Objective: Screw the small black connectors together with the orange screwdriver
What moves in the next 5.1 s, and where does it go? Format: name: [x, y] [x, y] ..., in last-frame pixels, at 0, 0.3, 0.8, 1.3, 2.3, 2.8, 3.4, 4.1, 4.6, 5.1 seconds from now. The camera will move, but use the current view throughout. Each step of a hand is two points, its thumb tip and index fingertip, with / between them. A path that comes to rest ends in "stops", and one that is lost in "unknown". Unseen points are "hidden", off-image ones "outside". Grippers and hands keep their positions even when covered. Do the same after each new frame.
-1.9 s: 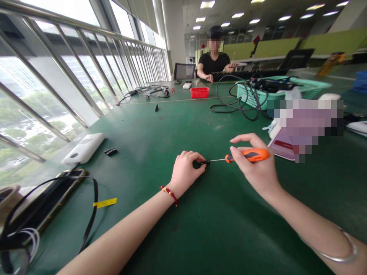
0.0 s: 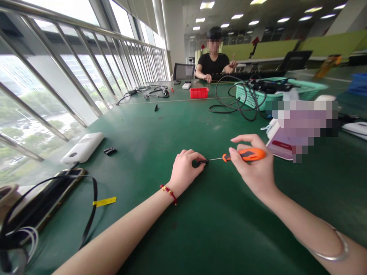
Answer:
orange screwdriver: [243, 156] [243, 160] [243, 161] [242, 163] [240, 157] [240, 158] [239, 157] [234, 150] [234, 151] [233, 147]
left hand: [202, 164]/[205, 163] [202, 164]/[205, 163] [202, 164]/[205, 164] [202, 164]/[205, 164] [199, 162]/[199, 161] stops
right hand: [228, 151]/[233, 146] [226, 152]/[235, 140] [225, 154]/[236, 139] [224, 156]/[235, 140] [227, 150]/[230, 149] [228, 151]/[237, 140] [226, 150]/[231, 147] [225, 154]/[234, 140] [224, 155]/[234, 138] [225, 154]/[235, 137]

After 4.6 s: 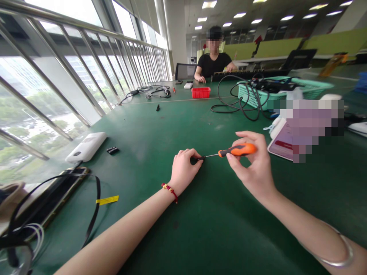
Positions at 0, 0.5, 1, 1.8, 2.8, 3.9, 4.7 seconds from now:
orange screwdriver: [236, 150] [235, 147] [236, 151] [239, 160] [238, 153] [239, 142] [239, 142]
black connector housing: [199, 159] [199, 159] [199, 159] [199, 159] [198, 158] [190, 156] [186, 155]
left hand: [200, 161]/[200, 162] [200, 161]/[199, 162] [200, 161]/[200, 162] [200, 161]/[199, 162] [199, 160]/[198, 161] [190, 156]/[189, 158] [184, 156]/[184, 157]
right hand: [227, 155]/[237, 138] [227, 154]/[238, 136] [226, 155]/[237, 138] [224, 155]/[229, 149] [231, 155]/[232, 149] [233, 143]/[237, 141] [233, 143]/[237, 142]

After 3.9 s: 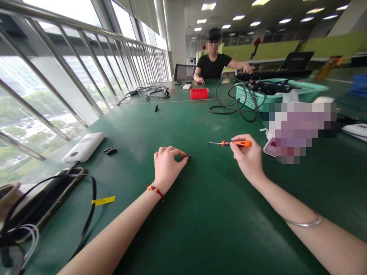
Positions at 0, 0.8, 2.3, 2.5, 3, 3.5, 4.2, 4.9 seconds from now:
orange screwdriver: [235, 144] [235, 144] [218, 152] [217, 152] [218, 151] [218, 156] stops
black connector housing: [187, 157] [183, 156] [209, 160] [210, 160] [210, 159] [211, 164] stops
left hand: [187, 157]/[186, 159] [181, 156]/[181, 158] [207, 158]/[206, 159] [208, 159]/[207, 160] [206, 158]/[205, 161] [210, 163]/[207, 166] [199, 160]/[199, 163] [205, 175]/[203, 173]
right hand: [229, 144]/[233, 143] [229, 144]/[233, 143] [209, 162]/[213, 151] [211, 163]/[211, 152] [212, 162]/[213, 151] [215, 166]/[212, 156] [209, 164]/[210, 156] [216, 161]/[213, 161]

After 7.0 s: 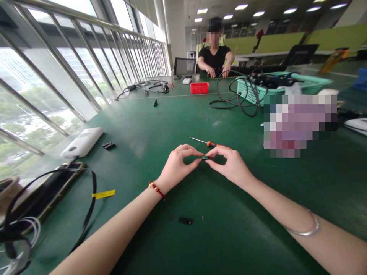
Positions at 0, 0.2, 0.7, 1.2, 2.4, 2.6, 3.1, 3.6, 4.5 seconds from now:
black connector housing: [206, 158] [206, 158] [205, 159] [202, 161] [200, 163] [201, 162] [204, 163] [203, 164] [206, 154]
small green circuit insert: [205, 157] [205, 158] [205, 158] [201, 160] hidden hidden hidden hidden [199, 149]
left hand: [200, 160]/[204, 157] [201, 160]/[204, 156] [200, 159]/[203, 158] [199, 164]/[201, 160] [198, 166]/[200, 164] [198, 166]/[200, 163] [199, 165]/[203, 164] [199, 166]/[201, 166] [200, 151]/[197, 155]

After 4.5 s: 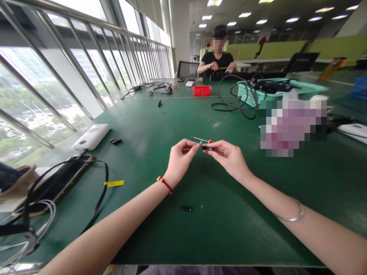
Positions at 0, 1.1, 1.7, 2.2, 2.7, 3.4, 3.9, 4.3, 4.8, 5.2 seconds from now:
black connector housing: [207, 148] [208, 152] [208, 150] [206, 153] [206, 152] [206, 152] [202, 157] stops
flat black connector cover: [186, 208] [186, 208] [186, 208] [186, 208] [186, 208] [186, 208] [186, 208] [186, 208] [189, 208] [195, 178]
small green circuit insert: [201, 143] hidden [207, 150] [205, 152] [205, 151] [205, 152] hidden hidden hidden hidden
left hand: [202, 145]/[199, 149] [206, 150]/[205, 155] [203, 150]/[201, 149] [199, 153]/[199, 153] [201, 156]/[201, 152] [200, 155]/[200, 153] [198, 159]/[198, 157] [192, 184]/[192, 182] [187, 213]/[188, 212] [193, 182]/[193, 181]
right hand: [208, 152]/[207, 149] [211, 155]/[208, 157] [209, 153]/[209, 149] [208, 155]/[207, 154] [210, 154]/[208, 152] [210, 154]/[208, 152] [206, 157]/[206, 156] [205, 187]/[202, 189] [204, 205]/[204, 207] [203, 207]/[201, 209]

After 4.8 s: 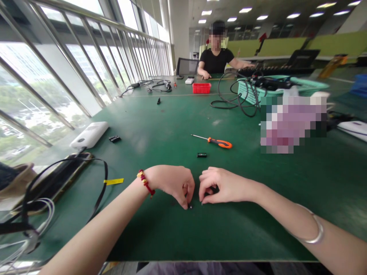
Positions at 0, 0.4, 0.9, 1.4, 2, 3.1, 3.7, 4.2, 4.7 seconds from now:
flat black connector cover: [189, 205] [195, 175] [199, 150] [204, 152] stops
tiny silver screw: [202, 204] [201, 204] [200, 181] [208, 155] [206, 156] [204, 156] [204, 155] hidden hidden
left hand: [186, 210]/[188, 210] [193, 179]/[193, 179] [202, 152]/[200, 152] [204, 154]/[205, 153] [203, 153]/[204, 153] [203, 151]/[204, 152] [204, 150]/[204, 153] [208, 154]/[205, 156] [208, 157]/[207, 157]
right hand: [204, 203]/[204, 204] [203, 204]/[201, 206] [204, 183]/[203, 184] [213, 157]/[212, 159] [210, 157]/[209, 160] [210, 157]/[205, 159] [211, 157]/[205, 159] [209, 156]/[200, 149] [210, 154]/[207, 154]

